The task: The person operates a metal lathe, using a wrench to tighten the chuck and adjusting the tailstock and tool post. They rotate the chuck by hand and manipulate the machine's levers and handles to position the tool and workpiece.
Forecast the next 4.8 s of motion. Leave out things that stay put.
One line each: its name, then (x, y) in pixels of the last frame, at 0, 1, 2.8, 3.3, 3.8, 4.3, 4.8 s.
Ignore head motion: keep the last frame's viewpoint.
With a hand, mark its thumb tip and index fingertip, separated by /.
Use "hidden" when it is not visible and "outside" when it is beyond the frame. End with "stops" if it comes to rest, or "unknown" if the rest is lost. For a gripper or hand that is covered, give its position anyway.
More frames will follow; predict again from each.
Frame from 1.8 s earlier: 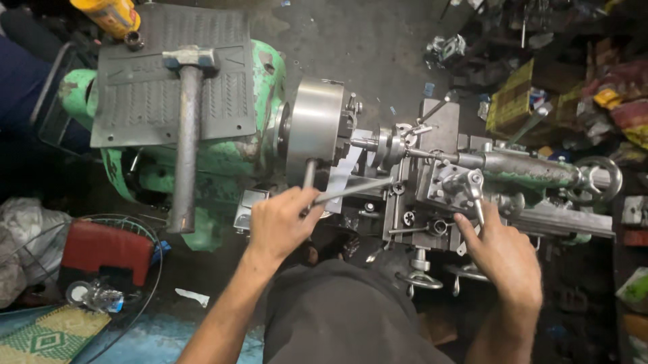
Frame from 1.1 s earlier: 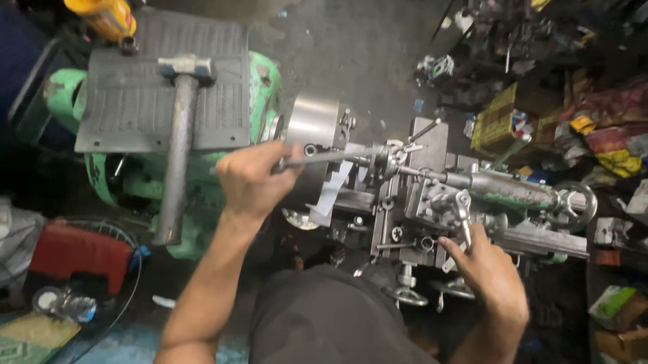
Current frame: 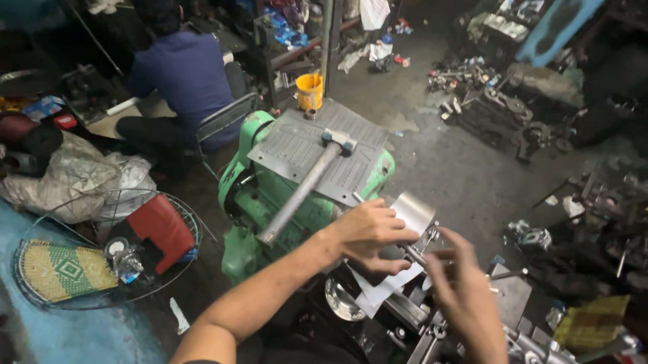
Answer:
steel T-handle chuck key: (393, 235) (393, 243) hidden (360, 281) outside outside outside
long-handled steel hammer: (309, 182) (308, 163) (294, 176) stops
left hand: (403, 265)/(410, 236) (284, 192)/(277, 174) unknown
right hand: (429, 261)/(444, 232) (406, 267)/(398, 240) (338, 267)/(340, 260) (338, 296)/(337, 290) outside outside outside

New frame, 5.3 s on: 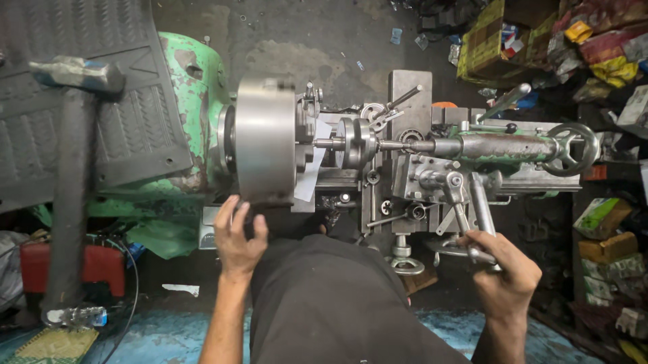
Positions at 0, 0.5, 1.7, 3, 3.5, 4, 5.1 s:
steel T-handle chuck key: (484, 231) (488, 233) (481, 244) (416, 267) (290, 246) (255, 248) (272, 236)
left hand: (257, 211)/(239, 196) (257, 74)/(255, 55) (240, 110)/(230, 90) (246, 164)/(241, 146) (249, 163)/(245, 147) (244, 245)/(259, 237) (318, 293)/(308, 289)
right hand: (478, 257)/(473, 228) (479, 258)/(480, 234) (479, 252)/(478, 242) (404, 282)/(409, 273) (302, 266)/(283, 253) (277, 259)/(266, 234) (268, 288)/(268, 280)

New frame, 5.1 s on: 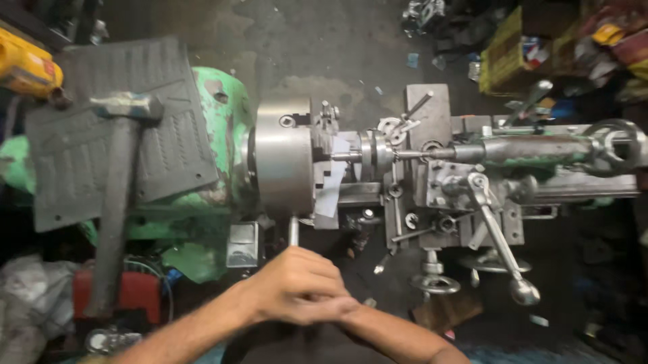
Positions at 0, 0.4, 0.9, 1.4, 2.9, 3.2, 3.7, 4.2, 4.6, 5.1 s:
steel T-handle chuck key: (295, 248) (430, 310) (568, 254) (565, 251) (583, 273) (577, 267) (575, 266) (572, 269) (582, 275) (589, 279)
round steel lathe chuck: (287, 157) (287, 157) (287, 157) (287, 157) (284, 153) (285, 149) (284, 147) (285, 167) (284, 170) (283, 158)
steel crankshaft workpiece: (374, 155) (374, 155) (374, 155) (374, 155) (376, 162) (375, 158) (373, 154) (379, 172) (379, 175) (376, 166)
left hand: (341, 299)/(330, 296) (251, 255)/(222, 243) (255, 260)/(233, 243) (262, 248)/(232, 238) (268, 210)/(258, 187) (265, 193)/(250, 172) (268, 127)/(240, 116) (286, 230)/(280, 235) (288, 235)/(290, 228) (273, 233)/(265, 221)
right hand: (294, 305)/(294, 296) (411, 334)/(419, 328) (563, 266)/(563, 266) (556, 267)/(562, 264) (568, 295)/(583, 295) (569, 288)/(579, 291) (558, 290)/(573, 287) (557, 294)/(578, 282) (567, 302)/(584, 295) (576, 306)/(596, 304)

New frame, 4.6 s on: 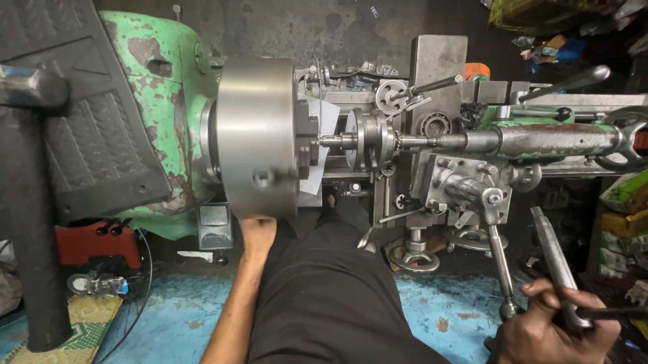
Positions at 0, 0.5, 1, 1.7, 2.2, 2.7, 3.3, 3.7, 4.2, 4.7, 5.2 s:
steel T-handle chuck key: (563, 278) (567, 280) (571, 278) (569, 279) (567, 281) (556, 269) (450, 275) (317, 152) (271, 246) (239, 170) (268, 166)
round steel lathe chuck: (259, 138) (257, 138) (261, 138) (259, 138) (258, 138) (265, 134) (269, 137) (273, 141) (270, 140) outside outside
steel crankshaft workpiece: (370, 142) (370, 143) (371, 142) (368, 140) (368, 142) (370, 137) (370, 134) (364, 121) (377, 103) (372, 121) (365, 147)
left hand: (267, 209)/(269, 201) (249, 223)/(239, 207) (235, 110)/(214, 88) (268, 210)/(268, 209) (322, 231)/(330, 219) (237, 58)/(229, 37) (251, 178)/(238, 176) (252, 194)/(255, 170) (267, 186)/(254, 160) (259, 248)/(227, 202) (283, 177)/(244, 155)
right hand: (541, 300)/(560, 298) (547, 302)/(567, 305) (565, 295)/(571, 300) (569, 307)/(569, 306) (568, 299)/(566, 299) (550, 277)/(554, 283) (455, 274)/(461, 279) (309, 159)/(312, 140) (275, 252)/(250, 240) (281, 179)/(285, 145) outside/(284, 295)

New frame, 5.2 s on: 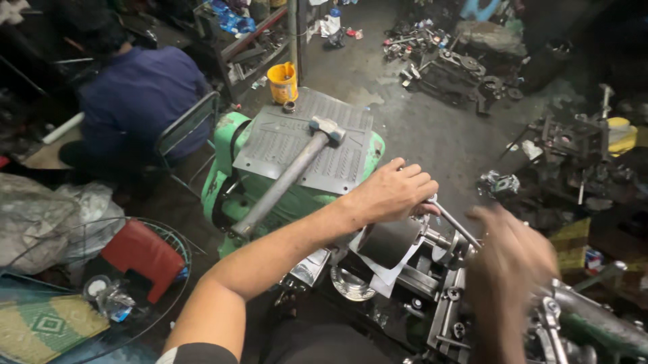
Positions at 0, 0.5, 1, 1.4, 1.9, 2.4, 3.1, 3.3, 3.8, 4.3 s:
steel T-handle chuck key: (433, 204) (431, 199) (434, 195) (417, 193) (420, 205) (413, 201) (417, 207) (413, 216) (372, 332) (407, 220)
round steel lathe chuck: (395, 233) (395, 233) (395, 233) (438, 239) (452, 237) (427, 233) (418, 241) (417, 232) (412, 222) (412, 222)
steel crankshaft workpiece: (458, 251) (458, 251) (458, 251) (467, 254) (474, 256) (471, 257) (472, 259) (474, 261) (474, 254) (474, 254)
left hand: (439, 213)/(423, 195) (402, 231)/(431, 190) (429, 218)/(420, 212) (423, 216)/(421, 207) (437, 210)/(440, 163) (425, 205)/(404, 146) (422, 215)/(409, 204) (415, 218)/(407, 215) (373, 321)/(385, 300) (422, 205)/(407, 210)
right hand: (491, 199)/(479, 208) (543, 236)/(550, 228) outside/(647, 342) (566, 341)/(569, 334) (540, 342)/(547, 329) (539, 347)/(538, 332) (528, 352)/(531, 335) (523, 356)/(524, 338) (514, 355)/(517, 335) (503, 323)/(506, 306)

